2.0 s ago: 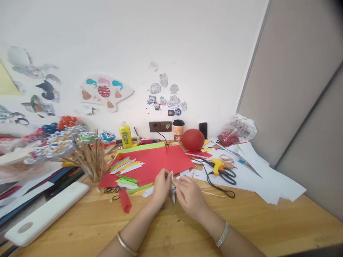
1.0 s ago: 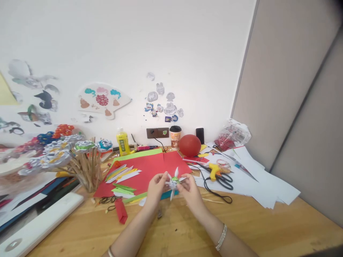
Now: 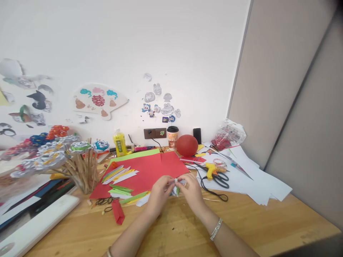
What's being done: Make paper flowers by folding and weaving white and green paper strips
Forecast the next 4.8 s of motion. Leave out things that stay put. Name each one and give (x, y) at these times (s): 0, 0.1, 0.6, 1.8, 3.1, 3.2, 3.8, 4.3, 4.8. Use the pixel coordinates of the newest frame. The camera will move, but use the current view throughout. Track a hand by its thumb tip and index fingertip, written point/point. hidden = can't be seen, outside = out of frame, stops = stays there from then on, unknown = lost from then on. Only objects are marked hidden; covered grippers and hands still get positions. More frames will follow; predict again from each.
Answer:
white and green woven paper flower: (176, 188) (176, 188) (176, 188) (176, 189) (175, 203) (175, 203) (177, 200) (177, 198) (175, 198)
left hand: (174, 183)/(176, 184) (174, 183)/(175, 184) (175, 183)/(175, 181) (173, 183)/(175, 186) (175, 194)/(175, 194) (174, 193)/(174, 194) (174, 192)/(175, 194) (176, 189)/(174, 191) (175, 184)/(172, 189)
right hand: (178, 182)/(177, 182) (178, 182)/(177, 182) (178, 182)/(178, 181) (177, 184)/(179, 184) (177, 193)/(180, 192) (177, 193)/(181, 191) (178, 191)/(180, 191) (179, 189)/(177, 190) (175, 189)/(173, 191)

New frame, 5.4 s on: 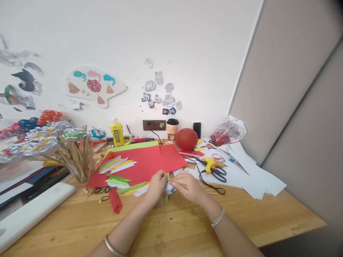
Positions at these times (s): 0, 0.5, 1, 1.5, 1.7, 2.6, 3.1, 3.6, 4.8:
white and green woven paper flower: (169, 188) (172, 184) (172, 184) (167, 179) (172, 183) (172, 178) (175, 179) (176, 194) (175, 190)
left hand: (168, 173)/(164, 179) (168, 172)/(166, 179) (170, 172)/(166, 178) (165, 169)/(164, 175) (172, 171)/(170, 175) (172, 175)/(174, 171) (175, 177)/(174, 177) (176, 186)/(172, 185) (174, 175)/(174, 179)
right hand: (172, 182)/(171, 191) (171, 184)/(168, 181) (169, 188)/(169, 178) (170, 186)/(169, 168) (175, 176)/(173, 172) (179, 176)/(171, 168) (177, 175)/(176, 177) (176, 186)/(176, 184) (176, 181)/(174, 181)

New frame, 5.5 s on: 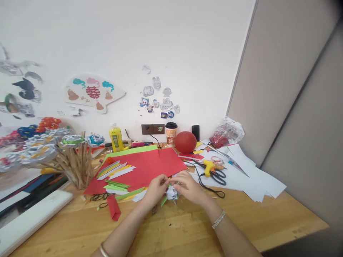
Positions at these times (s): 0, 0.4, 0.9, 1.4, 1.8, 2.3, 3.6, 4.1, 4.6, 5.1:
white and green woven paper flower: (171, 193) (170, 193) (170, 190) (166, 189) (170, 182) (172, 184) (173, 193) (172, 196) (170, 199) (170, 198)
left hand: (171, 181)/(168, 185) (169, 180)/(167, 185) (168, 178)/(165, 184) (169, 177)/(164, 183) (170, 176)/(167, 176) (173, 182)/(173, 168) (174, 182)/(172, 183) (175, 186)/(173, 186) (171, 189)/(168, 190) (169, 191)/(169, 190)
right hand: (172, 187)/(169, 184) (172, 188)/(169, 191) (173, 184)/(169, 186) (171, 189)/(164, 185) (173, 181)/(171, 179) (176, 181)/(172, 178) (173, 183)/(174, 180) (173, 186)/(176, 184) (174, 188)/(175, 187) (172, 190)/(171, 188)

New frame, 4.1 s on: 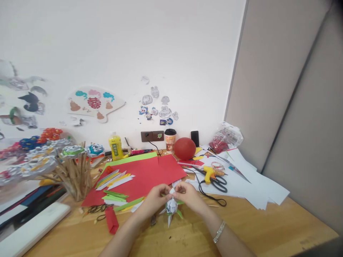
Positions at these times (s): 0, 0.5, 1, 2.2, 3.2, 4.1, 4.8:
white and green woven paper flower: (171, 206) (170, 209) (170, 209) (168, 202) (168, 204) (163, 196) (168, 191)
left hand: (175, 195)/(173, 195) (171, 198)/(168, 199) (169, 200)/(169, 199) (168, 186)/(164, 192) (169, 189)/(165, 194) (164, 182)/(160, 188) (162, 177)/(163, 183)
right hand: (173, 195)/(176, 193) (174, 197)/(175, 196) (172, 199)/(171, 197) (173, 195)/(168, 198) (168, 200)/(165, 198) (169, 200)/(163, 195) (171, 193)/(171, 183)

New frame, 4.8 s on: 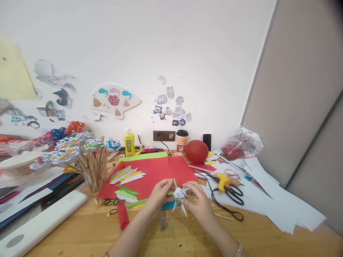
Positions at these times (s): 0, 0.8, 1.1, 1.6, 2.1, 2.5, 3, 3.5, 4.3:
white and green woven paper flower: (180, 194) (184, 193) (182, 191) (186, 188) (184, 187) (189, 184) (187, 185) (186, 188) (189, 186)
left hand: (175, 179)/(175, 185) (182, 192)/(184, 186) (180, 191)/(182, 190) (182, 194)/(185, 186) (178, 193)/(187, 186) (168, 180)/(171, 171) (173, 185)/(177, 182) (173, 188)/(178, 186) (176, 188)/(178, 193)
right hand: (183, 197)/(183, 186) (188, 192)/(182, 187) (189, 194)/(182, 187) (192, 188)/(189, 186) (192, 188)/(190, 184) (198, 185)/(196, 184) (197, 187)/(195, 185) (197, 189)/(194, 190) (200, 186)/(197, 183)

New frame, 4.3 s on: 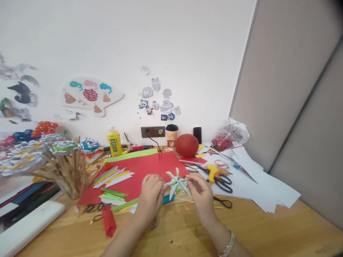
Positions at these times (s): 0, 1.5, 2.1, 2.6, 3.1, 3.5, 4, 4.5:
white and green woven paper flower: (178, 182) (175, 179) (185, 185) (184, 181) (186, 182) (186, 182) (185, 180) (187, 178)
left hand: (165, 186)/(167, 190) (170, 190)/(169, 187) (184, 175)/(190, 178) (184, 180)/(183, 176) (186, 185)/(188, 176) (186, 186)/(187, 178) (183, 178)/(180, 174) (182, 176)/(182, 172)
right hand: (189, 181)/(186, 178) (184, 176)/(183, 171) (189, 176)/(187, 171) (190, 174)/(187, 174) (190, 178)/(189, 176) (190, 179)/(189, 177) (192, 176)/(190, 173) (192, 171)/(191, 171)

